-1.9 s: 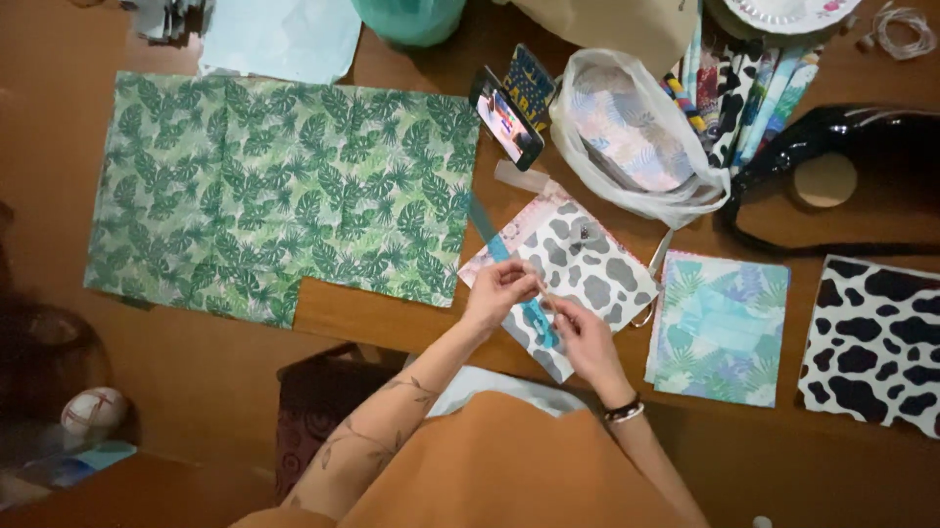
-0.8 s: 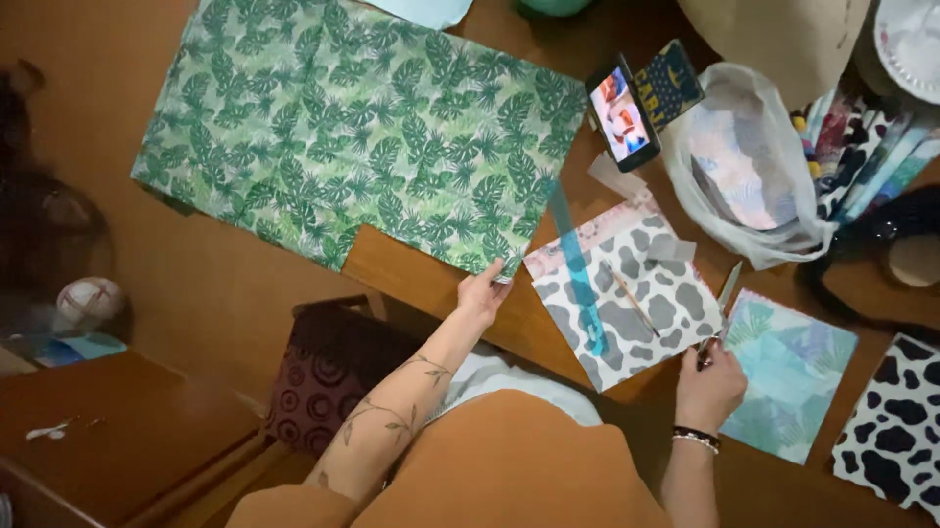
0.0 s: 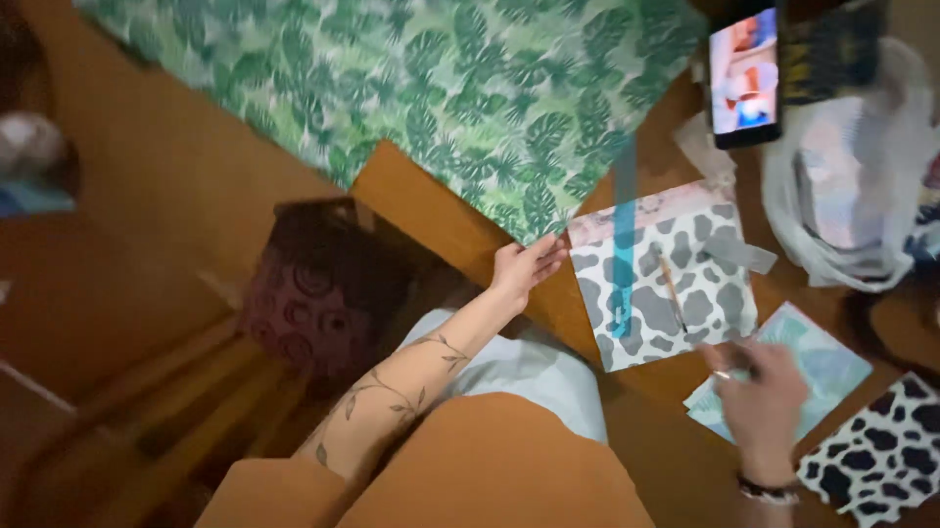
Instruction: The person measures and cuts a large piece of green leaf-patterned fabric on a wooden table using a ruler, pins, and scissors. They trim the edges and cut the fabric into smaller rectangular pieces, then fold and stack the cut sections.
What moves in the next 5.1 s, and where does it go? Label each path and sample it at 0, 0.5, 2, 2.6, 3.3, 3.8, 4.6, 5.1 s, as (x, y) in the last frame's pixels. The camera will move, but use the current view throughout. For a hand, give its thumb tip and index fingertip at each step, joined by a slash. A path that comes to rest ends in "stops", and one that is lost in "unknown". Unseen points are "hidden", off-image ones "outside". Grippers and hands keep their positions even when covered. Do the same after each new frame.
green leaf-patterned fabric: (433, 59) (492, 88) (456, 134) (444, 131) (434, 121) (423, 116) (409, 104) (383, 54)
metal scissors: (727, 367) (604, 271) (574, 253) (545, 237) (541, 235) (527, 224) (505, 212) (505, 207)
left hand: (553, 237)/(556, 243) (536, 234)/(540, 241) (537, 241)/(541, 239) (533, 242)/(539, 240) (536, 242)/(544, 247) (529, 247)/(537, 249) (531, 248)/(539, 250) (546, 250)/(547, 246)
right hand: (704, 355)/(726, 350) (617, 310)/(643, 294) (586, 293)/(612, 286) (556, 272)/(582, 267) (553, 271)/(577, 274) (555, 256)/(566, 251) (523, 246)/(558, 236) (525, 241)/(554, 237)

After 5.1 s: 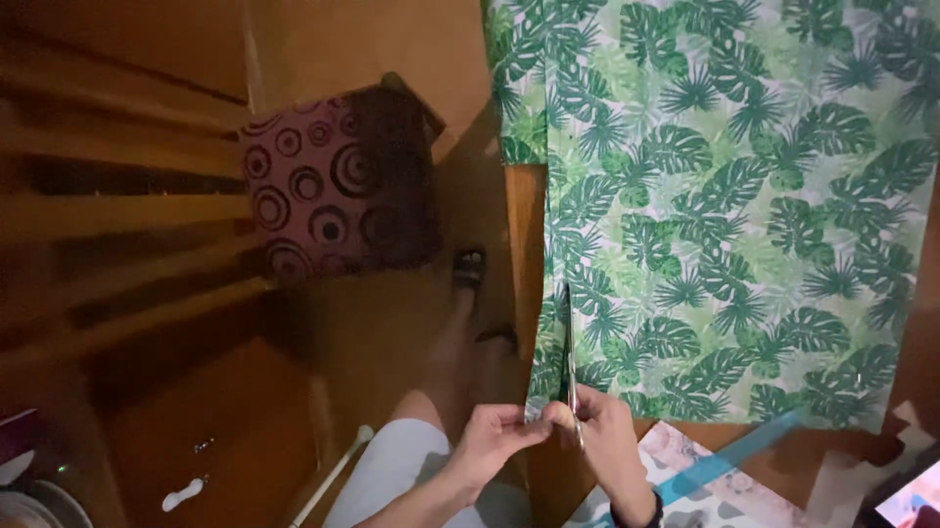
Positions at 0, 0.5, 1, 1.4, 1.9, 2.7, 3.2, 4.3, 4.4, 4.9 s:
green leaf-patterned fabric: (712, 169) (709, 143) (721, 152) (720, 153) (719, 166) (720, 166) (712, 126) (694, 85) (698, 84) (681, 101)
metal scissors: (570, 367) (569, 350) (570, 342) (568, 310) (567, 311) (568, 325) (640, 428) (629, 494) (634, 495) (628, 321)
left hand: (549, 430)/(553, 423) (545, 431)/(546, 424) (549, 432)/(549, 428) (548, 429)/(553, 425) (549, 429)/(532, 440) (544, 428)/(543, 429) (459, 351)/(468, 353) (571, 304)/(599, 295) (564, 291)/(583, 279) (677, 209)/(711, 217)
right hand: (544, 405)/(570, 431) (550, 384)/(565, 403) (541, 378)/(570, 406) (547, 343)/(565, 381) (538, 345)/(574, 373) (543, 363)/(565, 397) (606, 456)/(620, 497) (604, 476)/(568, 487) (596, 477)/(564, 491) (625, 290)/(585, 291)

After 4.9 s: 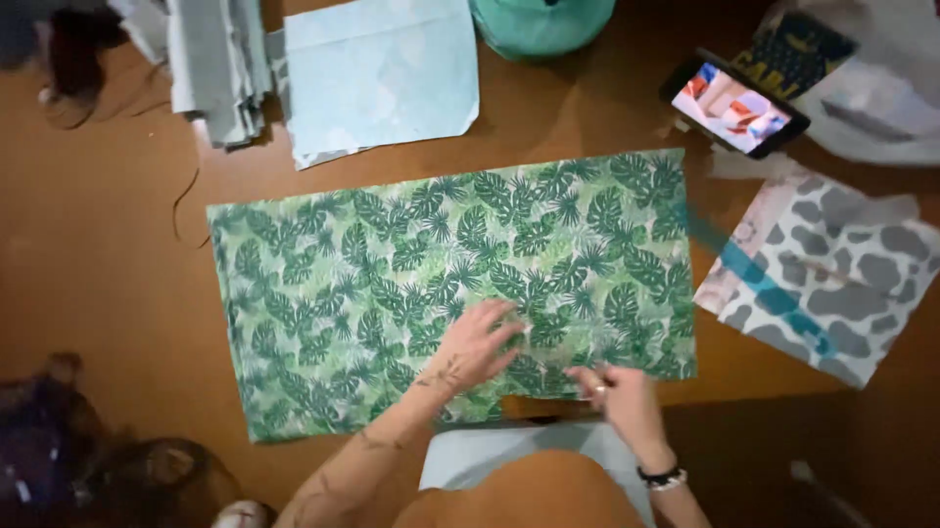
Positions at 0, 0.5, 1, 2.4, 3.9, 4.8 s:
metal scissors: (599, 367) (574, 356) (589, 321) (558, 429) (553, 438) (560, 416)
left hand: (523, 350)/(527, 325) (531, 372)/(554, 321) (526, 372)/(546, 320) (513, 371)/(541, 335) (514, 373)/(540, 338) (515, 356)/(525, 304)
right hand: (577, 374)/(580, 396) (556, 361)/(568, 392) (569, 347)/(563, 349) (547, 472)/(547, 469) (525, 469)/(552, 480) (545, 458)/(548, 465)

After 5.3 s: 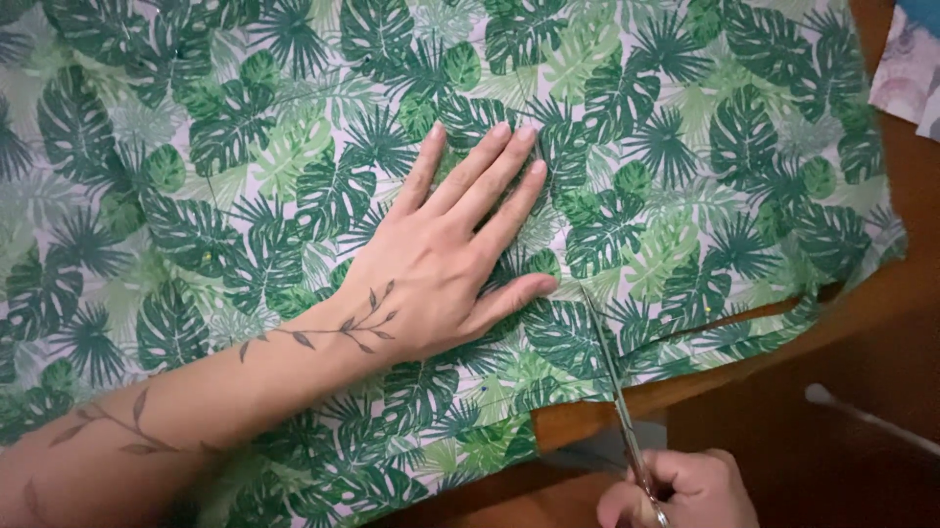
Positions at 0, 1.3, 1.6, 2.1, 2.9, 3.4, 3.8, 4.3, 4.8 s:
green leaf-patterned fabric: (345, 205) (345, 205) (345, 205) (345, 205) (345, 205) (347, 220) (353, 238) (363, 223) (363, 223)
metal scissors: (623, 411) (622, 386) (621, 374) (609, 322) (603, 310) (592, 279) (593, 282) (605, 296) (587, 258)
left hand: (558, 289)/(549, 161) (551, 263)/(535, 145) (541, 246)/(527, 128) (530, 232)/(520, 119) (487, 141)/(470, 23) (458, 122)/(440, 16) (467, 130)/(451, 22) (504, 131)/(568, 26) (480, 145)/outside
right hand: (608, 501)/(613, 518) (596, 443)/(594, 470) (623, 442)/(630, 481) (600, 371)/(594, 426) (590, 376)/(593, 412) (582, 338)/(561, 366) (580, 337)/(562, 359) (611, 340)/(576, 377) (574, 305)/(563, 346)

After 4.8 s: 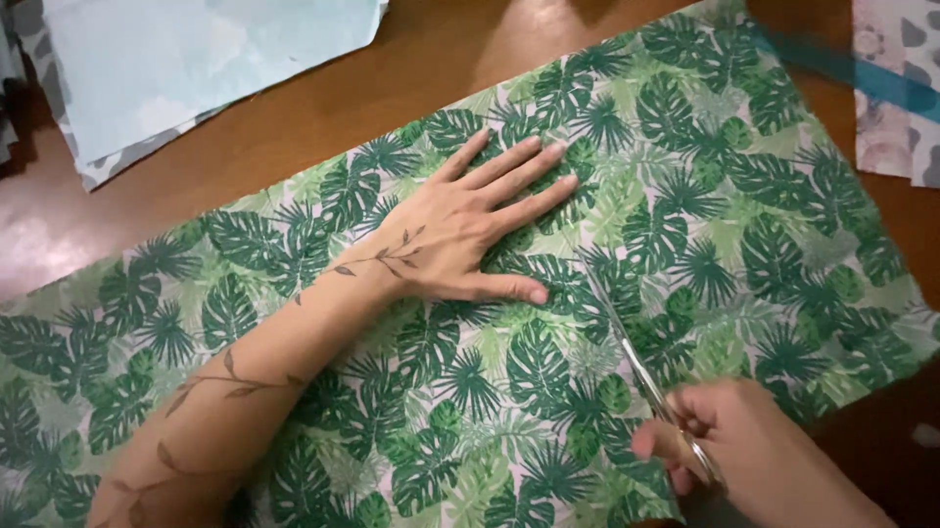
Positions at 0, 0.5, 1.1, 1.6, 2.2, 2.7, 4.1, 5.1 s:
metal scissors: (646, 377) (648, 384) (635, 340) (634, 341) (613, 298) (613, 295) (598, 263) (581, 225)
left hand: (542, 302)/(578, 178) (542, 308)/(575, 172) (549, 307)/(553, 146) (549, 308)/(554, 145) (550, 300)/(536, 131) (550, 300)/(534, 131) (455, 139)/(471, 75) (491, 120)/(495, 87)
right hand: (643, 424)/(640, 466) (660, 451)/(661, 489) (625, 384)/(628, 417) (632, 385)/(620, 420) (595, 348)/(603, 373) (606, 345)/(600, 370) (583, 306)/(583, 329) (581, 275)/(580, 292)

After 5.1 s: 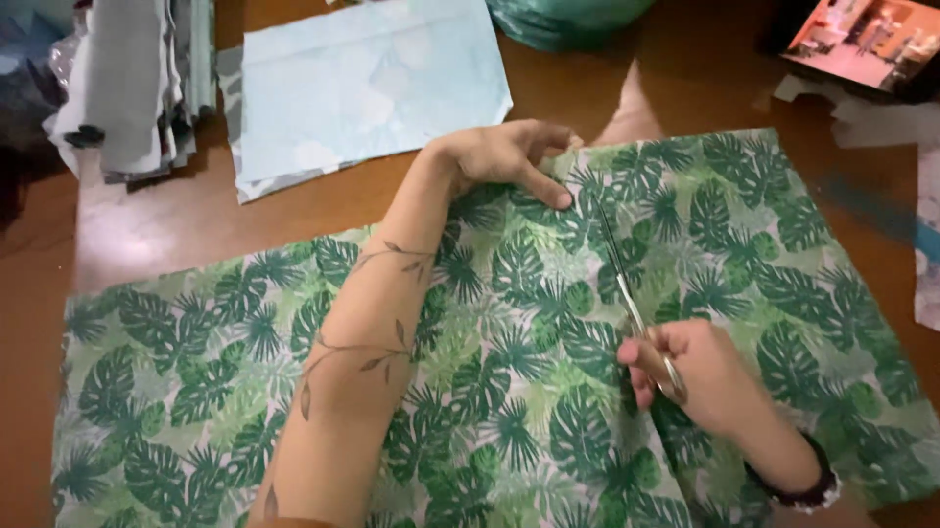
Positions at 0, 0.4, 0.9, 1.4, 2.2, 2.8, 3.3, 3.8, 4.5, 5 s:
green leaf-patterned fabric: (463, 374) (469, 364) (468, 364) (465, 363) (465, 365) (473, 365) (474, 365) stops
metal scissors: (632, 305) (626, 308) (625, 302) (626, 302) (623, 276) (618, 259) (617, 255) (615, 251) (609, 246) (611, 243)
left hand: (571, 206)/(577, 180) (574, 204)/(573, 164) (573, 203)/(572, 164) (564, 197)/(594, 124) (576, 199)/(616, 158) (577, 199)/(622, 155) (577, 196)/(620, 152) (582, 201)/(623, 158) stops
right hand: (627, 350)/(623, 366) (623, 353)/(613, 373) (637, 347)/(608, 361) (614, 345)/(606, 368) (616, 324)/(604, 339) (592, 302)/(620, 336) (600, 298)/(593, 320) (606, 292)/(595, 308) (595, 285)/(584, 301) (587, 280)/(587, 305)

